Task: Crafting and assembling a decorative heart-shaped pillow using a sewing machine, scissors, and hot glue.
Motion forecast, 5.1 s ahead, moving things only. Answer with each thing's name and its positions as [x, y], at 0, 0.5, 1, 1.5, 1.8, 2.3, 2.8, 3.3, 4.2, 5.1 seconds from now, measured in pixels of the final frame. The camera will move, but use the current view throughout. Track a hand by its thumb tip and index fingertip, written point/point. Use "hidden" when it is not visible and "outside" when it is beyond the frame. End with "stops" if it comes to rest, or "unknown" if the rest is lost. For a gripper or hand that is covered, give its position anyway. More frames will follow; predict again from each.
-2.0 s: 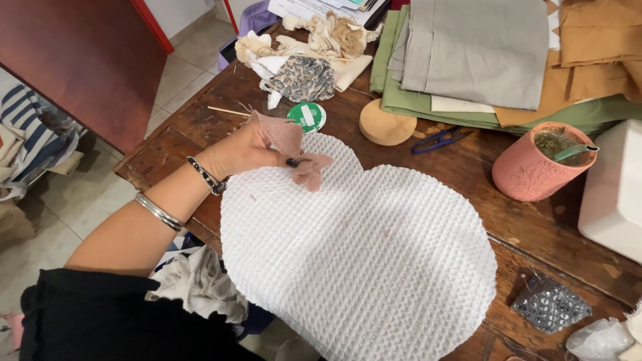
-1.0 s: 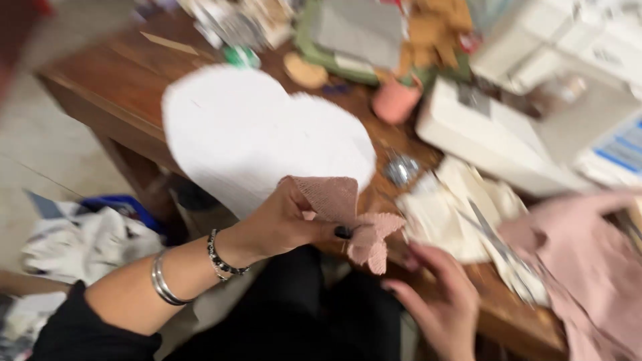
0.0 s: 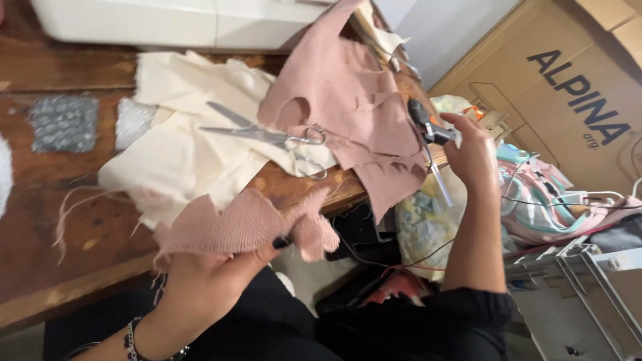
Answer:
pink scalloped fabric flower: [256, 226] [266, 149] [314, 156] [351, 179] [353, 182] [357, 182] [306, 175] [211, 221] [223, 243] [232, 246]
black hot glue gun: [429, 126] [459, 112] [438, 246] [439, 233] [433, 234] [418, 241] [460, 137] [419, 132] stops
left hand: [277, 243]/[256, 259] [294, 165]/[303, 159] [336, 180]/[350, 169] [363, 210]/[333, 237] [367, 203]/[376, 180] [365, 209]/[368, 209] [288, 213]/[295, 195] [195, 259]/[204, 250] [214, 301]/[229, 279] [199, 279]/[217, 274]
right hand: [453, 145]/[440, 116] [469, 121]/[463, 115] [426, 243]/[432, 220] [416, 243]/[432, 216] [415, 241]/[426, 218] [438, 233]/[419, 221] [458, 150]/[466, 132] [380, 193]/[381, 176] [246, 271]/[267, 236] [265, 272]/[273, 253]

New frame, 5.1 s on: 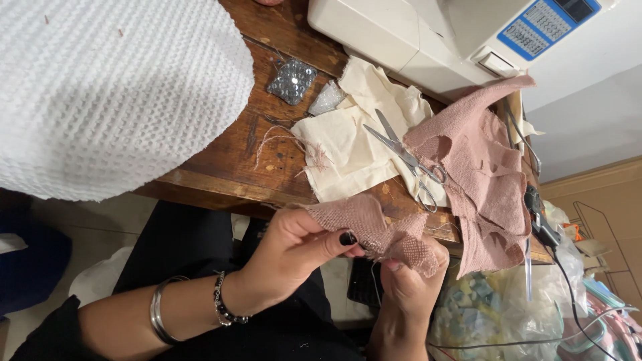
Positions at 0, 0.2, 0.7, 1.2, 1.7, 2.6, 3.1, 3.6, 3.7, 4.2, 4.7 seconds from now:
pink scalloped fabric flower: [376, 231] [374, 235] [365, 238] [359, 243] [355, 253] [342, 238] [346, 238] [334, 253] [334, 255] [331, 264] [329, 274]
left hand: [354, 241]/[361, 246] [347, 231]/[365, 223] [358, 252]/[375, 236] [347, 255]/[346, 231] [349, 260]/[358, 251] [351, 254]/[357, 235] [350, 247]/[356, 233] [352, 260]/[364, 259] [359, 266]/[360, 271] [345, 267]/[363, 268] [288, 257]/[343, 271]
right hand: [393, 266]/[391, 256] [389, 271]/[388, 259] [380, 263]/[396, 245] [364, 248]/[371, 254] [358, 269]/[382, 257] [371, 250]/[372, 231] [359, 248]/[364, 242] [339, 273]/[366, 265] [337, 279]/[363, 269] [353, 269]/[367, 267] [354, 277]/[364, 272]

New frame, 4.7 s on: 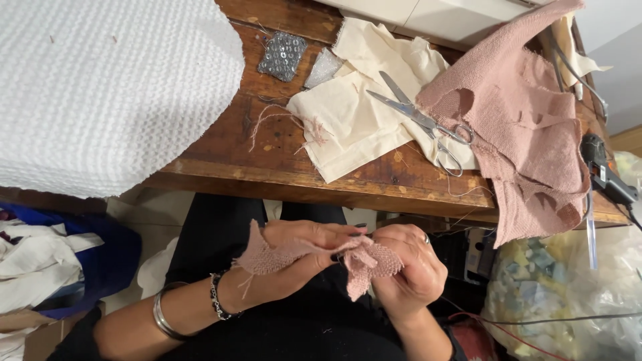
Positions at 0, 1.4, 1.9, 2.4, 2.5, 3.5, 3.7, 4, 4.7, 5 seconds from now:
pink scalloped fabric flower: [336, 249] [332, 216] [322, 236] [192, 198] [199, 195] [173, 253] [184, 231] [191, 248] [201, 282] [204, 284]
silver metal scissors: [419, 117] [419, 117] [419, 117] [419, 117] [419, 117] [430, 126] [435, 132] [454, 133] [446, 160] [472, 166]
left hand: [290, 235]/[352, 245] [347, 231]/[329, 204] [306, 226]/[289, 190] [215, 182]/[196, 177] [179, 200]/[174, 171] [144, 241]/[109, 237] [148, 237]/[122, 216] [174, 237]/[143, 237] [162, 261]/[138, 267] [163, 270]/[135, 272]
right hand: [361, 250]/[374, 244] [354, 229]/[378, 231] [362, 240]/[359, 237] [487, 140]/[482, 124] [510, 130]/[514, 130] [472, 162]/[456, 135] [438, 127]/[425, 90] [488, 151]/[496, 149] [482, 205]/[470, 188] [496, 203]/[494, 197]

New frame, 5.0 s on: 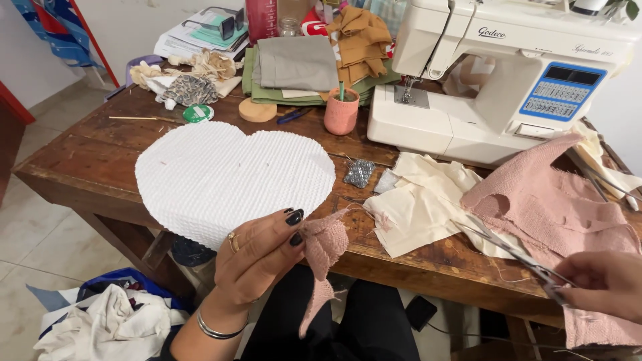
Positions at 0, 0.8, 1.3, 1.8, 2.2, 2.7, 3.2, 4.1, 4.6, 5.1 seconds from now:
pink scalloped fabric flower: [323, 253] [384, 269] [382, 272] [378, 266] [368, 257] [362, 252] [365, 248] [375, 251] [366, 247] [372, 257]
silver metal scissors: [522, 259] [381, 304] [371, 303] [365, 303] [366, 296] [366, 299] [376, 296] [391, 296] [415, 288] [409, 283]
left hand: [304, 246]/[301, 235] [349, 264]/[362, 263] [348, 267]/[360, 271] [345, 265]/[357, 264] [336, 252]/[344, 253] [347, 243]/[342, 238] [355, 239]/[347, 231] [365, 243]/[359, 232] [370, 253]/[374, 234] [368, 267]/[367, 243]
right hand: [555, 296]/[553, 292] [346, 342]/[369, 342] [347, 335]/[363, 347] [349, 343]/[360, 349] [367, 346]/[369, 355] [370, 339]/[370, 357] [373, 348]/[374, 360] [395, 346]/outside [419, 334]/[409, 336] [399, 319]/[398, 329]

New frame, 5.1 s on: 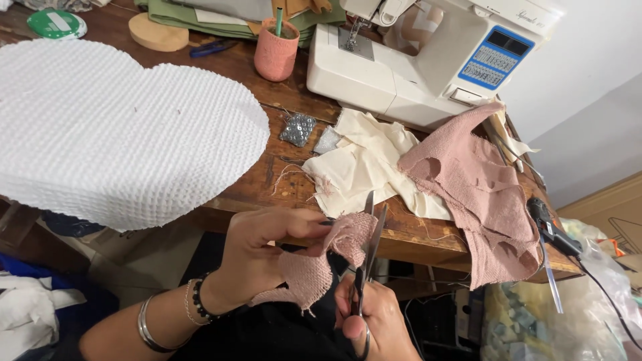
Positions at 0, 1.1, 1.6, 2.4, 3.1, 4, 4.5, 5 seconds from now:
pink scalloped fabric flower: [329, 253] [319, 249] [324, 261] [318, 273] [309, 268] [301, 238] [308, 257] [312, 258]
silver metal scissors: [362, 271] [363, 282] [370, 285] [373, 299] [394, 279] [413, 175] [434, 196] [434, 196]
left hand: [325, 266]/[322, 236] [314, 237]/[316, 218] [313, 247]/[324, 236] [302, 257]/[318, 247] [300, 242]/[311, 227] [304, 233]/[310, 223] [305, 266]/[315, 248] [302, 266]/[313, 254]
right hand: [361, 325]/[348, 319] [354, 330]/[361, 329] [364, 335]/[364, 332] [371, 346]/[376, 351] [391, 326]/[395, 335] [426, 199]/[415, 192] [348, 248]/[344, 244] [351, 254]/[348, 250]

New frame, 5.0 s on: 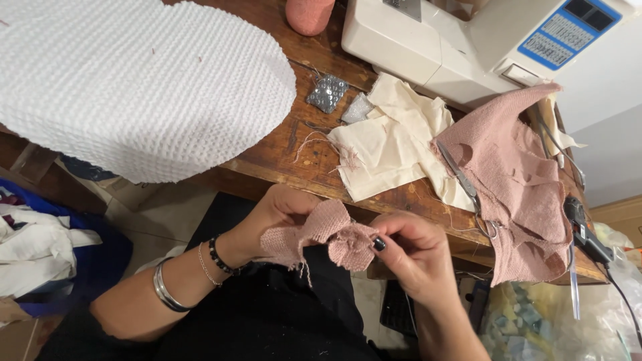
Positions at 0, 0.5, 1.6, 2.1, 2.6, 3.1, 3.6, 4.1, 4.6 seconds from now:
pink scalloped fabric flower: [336, 239] [332, 243] [374, 297] [414, 278] [447, 290] [473, 300] [477, 300] [483, 297] [473, 297]
black hot glue gun: [584, 233] [584, 233] [584, 233] [579, 230] outside outside outside outside outside
left hand: [326, 246]/[337, 234] [326, 249]/[342, 239] [375, 281]/[367, 291] [422, 270]/[413, 273] [449, 278]/[451, 283] [477, 290]/[482, 294] [482, 286]/[484, 298] [484, 275]/[479, 298] [476, 280]/[472, 292]
right hand: [377, 239]/[374, 235] [384, 239]/[376, 237] [417, 289]/[407, 278] [588, 262]/[584, 213] outside/[641, 341] outside/[540, 352] outside/[540, 350] outside outside

